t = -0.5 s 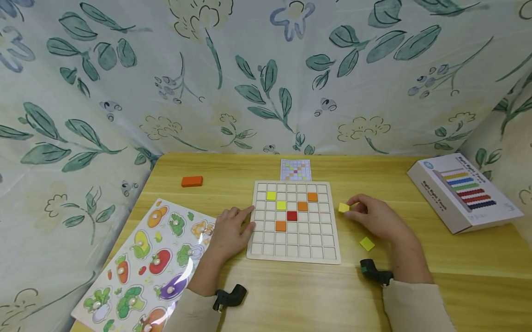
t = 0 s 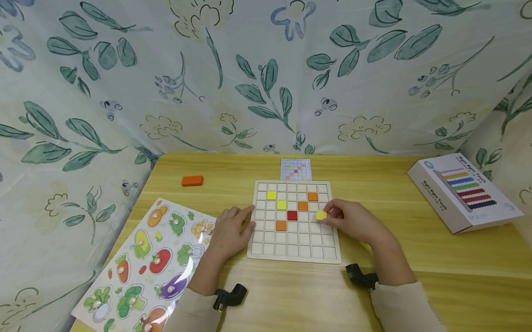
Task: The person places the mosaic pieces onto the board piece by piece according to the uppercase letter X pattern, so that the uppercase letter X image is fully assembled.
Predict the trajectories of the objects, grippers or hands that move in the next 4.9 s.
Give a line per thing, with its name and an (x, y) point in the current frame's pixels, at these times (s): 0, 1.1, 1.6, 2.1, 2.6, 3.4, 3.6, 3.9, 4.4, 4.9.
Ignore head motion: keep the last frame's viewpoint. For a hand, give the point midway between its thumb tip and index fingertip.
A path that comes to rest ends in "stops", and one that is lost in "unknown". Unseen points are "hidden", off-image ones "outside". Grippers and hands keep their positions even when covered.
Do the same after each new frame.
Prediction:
yellow square mosaic tile: (321, 215) (303, 226) stops
orange square mosaic tile: hidden (378, 232) (379, 232) (380, 232) (378, 231) (349, 230) (337, 233) (325, 236) (290, 241) (272, 238)
right hand: (328, 219) (312, 231) (358, 228) (389, 231) (385, 234) (355, 234) (345, 237) (332, 241) (298, 246) (278, 241)

